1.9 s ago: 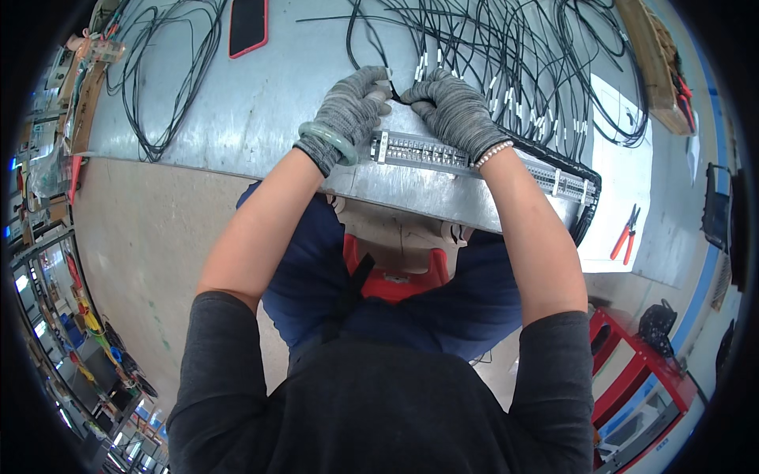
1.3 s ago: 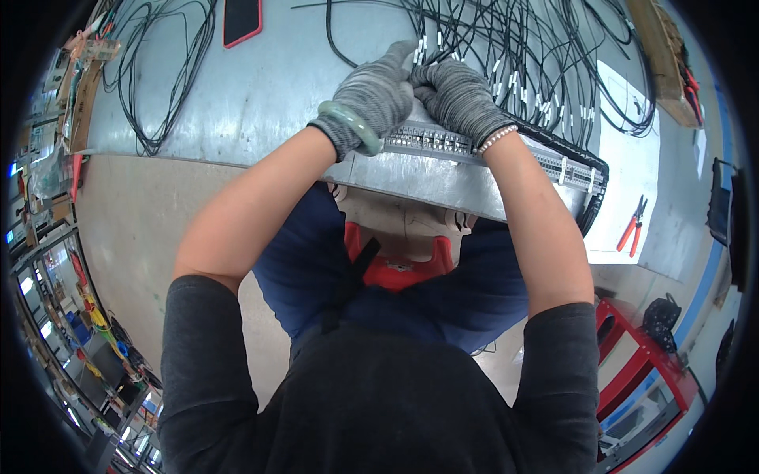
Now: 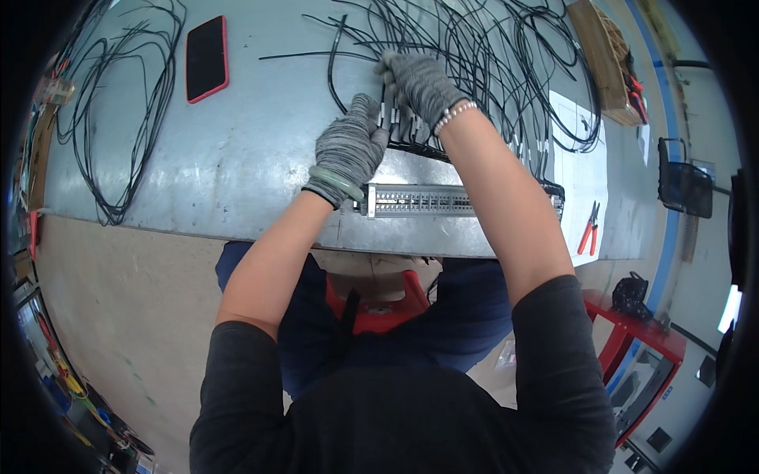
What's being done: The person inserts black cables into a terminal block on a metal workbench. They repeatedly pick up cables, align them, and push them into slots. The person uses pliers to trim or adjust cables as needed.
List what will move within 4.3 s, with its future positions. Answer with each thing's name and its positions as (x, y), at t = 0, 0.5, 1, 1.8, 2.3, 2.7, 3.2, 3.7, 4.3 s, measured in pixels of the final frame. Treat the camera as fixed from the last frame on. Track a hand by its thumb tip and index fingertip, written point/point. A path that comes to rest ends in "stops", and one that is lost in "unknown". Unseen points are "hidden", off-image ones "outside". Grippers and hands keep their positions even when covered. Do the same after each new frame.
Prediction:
grey terminal block rail: (457, 200) (457, 200) (457, 200) (457, 200) (489, 207) (481, 183) (468, 180) stops
black cable harness with white labels: (480, 136) (460, 142) (459, 151) (529, 211) (529, 211) (514, 170) (490, 152) (481, 151) (485, 156)
short black cable wrap strip: (331, 73) (328, 70) (306, 96) stops
left hand: (381, 131)/(371, 109) (372, 131)/(367, 119) (381, 135)/(375, 123) (506, 348)/(532, 330) (410, 253)/(421, 215) (397, 185)/(399, 153) (390, 182)/(365, 129) (373, 184)/(360, 136) (420, 185)/(424, 147)
right hand: (381, 62)/(375, 73) (468, 151)/(470, 139) (480, 132)/(473, 121) (503, 199)/(505, 183) (509, 233)/(535, 207) (538, 218)/(554, 201) (543, 215)/(551, 200) (545, 215)/(553, 201) (534, 215)/(552, 194)

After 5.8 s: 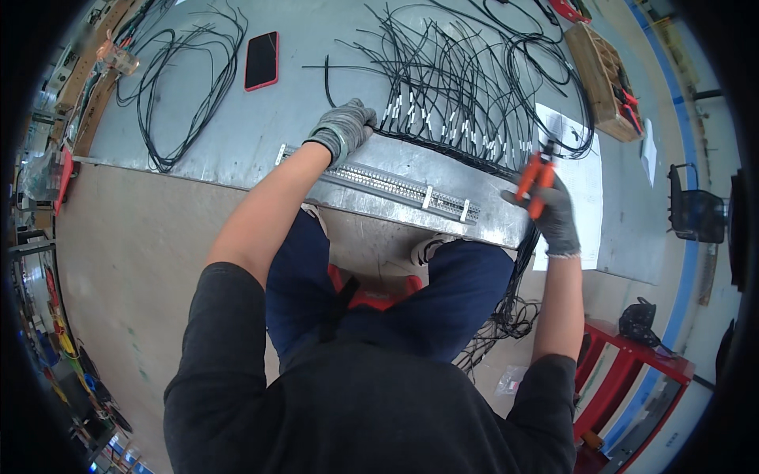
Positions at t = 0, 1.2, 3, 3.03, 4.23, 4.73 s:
red-handled pliers: (542, 168) (394, 132) (576, 214) stops
short black cable wrap strip: (327, 90) (337, 83) (252, 110) stops
right hand: (540, 187)/(527, 162) (414, 154)/(414, 128) (566, 219)/(581, 219) (567, 217)/(584, 216) (426, 207)/(436, 180) (426, 210)/(437, 182)

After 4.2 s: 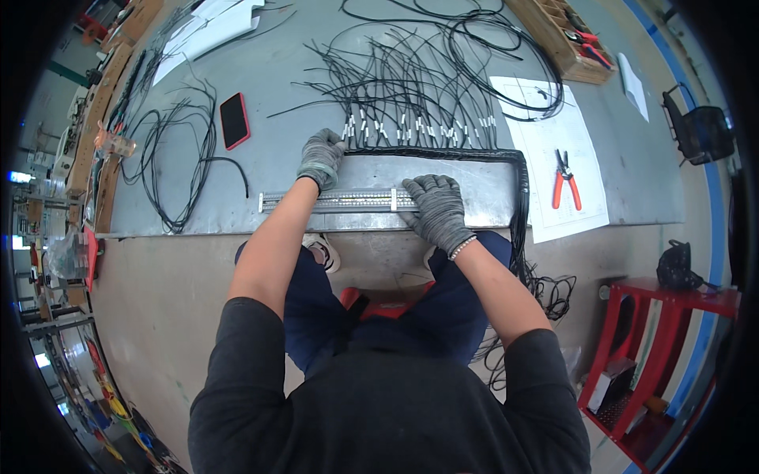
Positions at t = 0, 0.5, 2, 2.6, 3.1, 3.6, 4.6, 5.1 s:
grey terminal block rail: (353, 201) (356, 203) (334, 190) (354, 196) stops
black cable harness with white labels: (422, 137) (420, 137) (422, 138) (422, 134) (420, 146) (381, 147) (400, 144) (406, 146)
left hand: (343, 147)/(339, 144) (344, 146)/(341, 146) (319, 200)/(318, 171) (395, 158)/(401, 142) (412, 169)/(415, 159) (405, 175)/(405, 160) (410, 174)/(416, 162) (406, 172)/(413, 162)
right hand: (405, 210)/(408, 182) (406, 213)/(410, 184) (499, 215)/(511, 202) (489, 141)/(494, 129) (476, 136)/(485, 130) (392, 135)/(398, 130) (393, 40)/(399, 41) (582, 220)/(591, 204)

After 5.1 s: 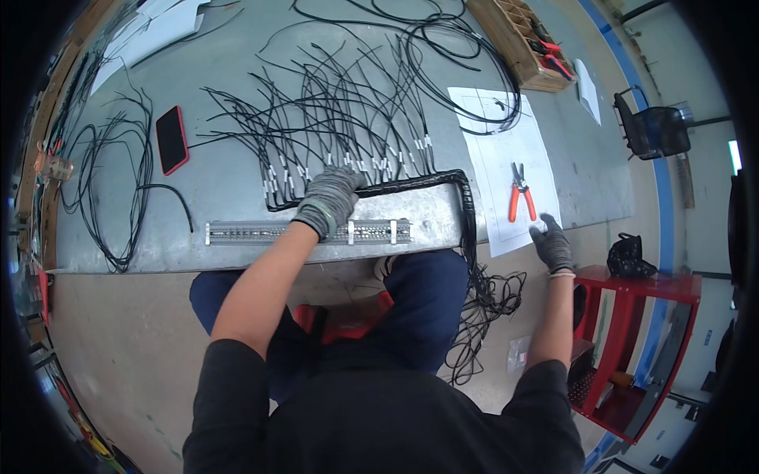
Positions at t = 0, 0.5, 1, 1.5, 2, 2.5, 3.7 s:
left hand: (361, 195)/(367, 183) (385, 193)/(380, 171) (389, 185)/(387, 168) (389, 188)/(382, 172) stops
right hand: (539, 232)/(548, 217) (457, 208)/(470, 193) (455, 187)/(458, 177) (437, 131)/(436, 136) (419, 125)/(419, 136) (423, 112)/(418, 116) (452, 56)/(480, 49)

